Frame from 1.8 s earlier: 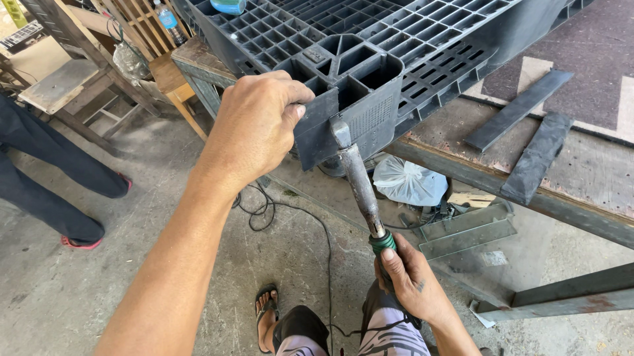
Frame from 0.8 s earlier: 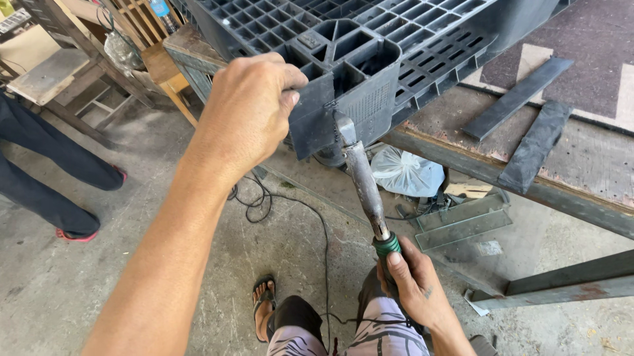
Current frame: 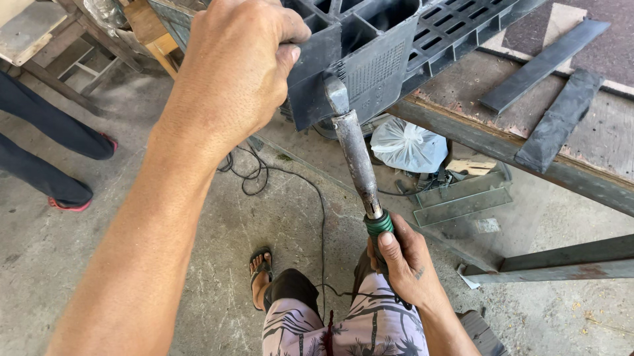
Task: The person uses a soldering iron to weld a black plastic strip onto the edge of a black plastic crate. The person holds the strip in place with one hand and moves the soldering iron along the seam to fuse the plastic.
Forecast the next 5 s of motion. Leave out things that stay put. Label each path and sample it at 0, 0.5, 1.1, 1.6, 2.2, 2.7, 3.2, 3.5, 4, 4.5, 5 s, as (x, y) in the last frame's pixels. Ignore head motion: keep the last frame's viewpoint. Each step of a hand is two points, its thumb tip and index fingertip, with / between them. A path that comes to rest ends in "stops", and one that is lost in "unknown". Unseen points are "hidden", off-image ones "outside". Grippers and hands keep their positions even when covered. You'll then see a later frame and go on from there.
soldering iron with green handle: (368, 191) (366, 189) (364, 186) (364, 184) (363, 181) (361, 180) (360, 180) (360, 179) (371, 184) (364, 177) (366, 173)
left hand: (299, 44)/(304, 37) (298, 43)/(307, 38) (294, 42)/(304, 33) (292, 40)/(302, 35) (291, 41)/(301, 35) (290, 41)/(300, 37) (289, 42)/(299, 36) (285, 46)/(296, 41) (289, 45)/(297, 32) (289, 42)/(296, 33) (281, 38)/(291, 34)
right hand: (383, 235)/(370, 233) (380, 232)/(371, 234) (380, 228)/(372, 235) (380, 227)/(370, 231) (378, 223)/(366, 225) (379, 222)/(368, 227) (376, 221)/(363, 213) (375, 221)/(368, 223) (388, 228)/(377, 231) (380, 220)/(371, 222) (383, 215)/(378, 223)

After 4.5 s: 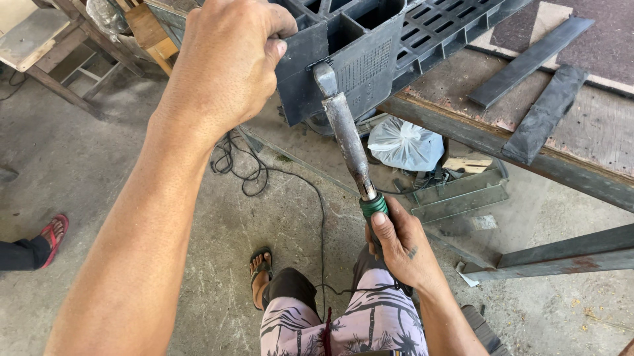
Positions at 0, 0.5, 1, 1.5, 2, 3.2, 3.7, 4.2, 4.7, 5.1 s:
soldering iron with green handle: (360, 173) (362, 168) (368, 167) (369, 166) (463, 161) (350, 183) (343, 185) (354, 182) stops
left hand: (284, 41)/(291, 33) (277, 38)/(287, 34) (278, 37)/(284, 32) (277, 35)/(284, 34) (272, 45)/(274, 40) (267, 46)/(265, 53) (269, 43)/(266, 49) (273, 42)/(270, 46) (274, 48)/(275, 58) (276, 44)/(276, 56)
right hand: (376, 213)/(368, 217) (379, 209)/(375, 217) (386, 208)/(380, 217) (387, 206)/(382, 214) (461, 215)/(438, 199) (366, 229)/(354, 223) (359, 230)/(354, 233) (370, 227)/(360, 224) (369, 226)/(360, 226) (365, 224)/(359, 230)

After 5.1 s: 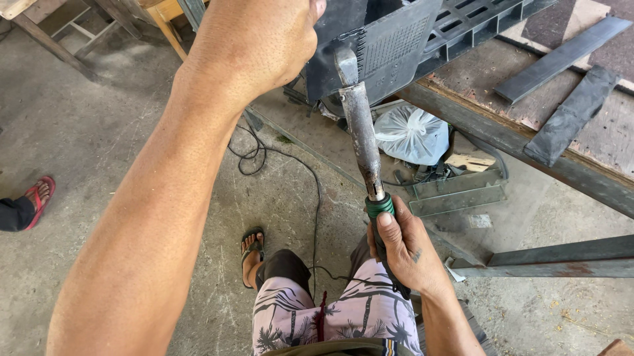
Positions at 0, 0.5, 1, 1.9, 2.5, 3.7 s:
soldering iron with green handle: (369, 169) (370, 168) (370, 167) (384, 176) (380, 192) (365, 199)
left hand: (315, 8)/(311, 23) (314, 3)/(315, 11) (315, 1)/(312, 13) (325, 7)/(315, 4) (303, 59)/(301, 55) (310, 76)/(308, 68)
right hand: (382, 214)/(372, 219) (383, 211)/(372, 218) (382, 209)/(372, 214) (399, 226)/(383, 225) (387, 245)/(377, 233) (377, 239)/(347, 240)

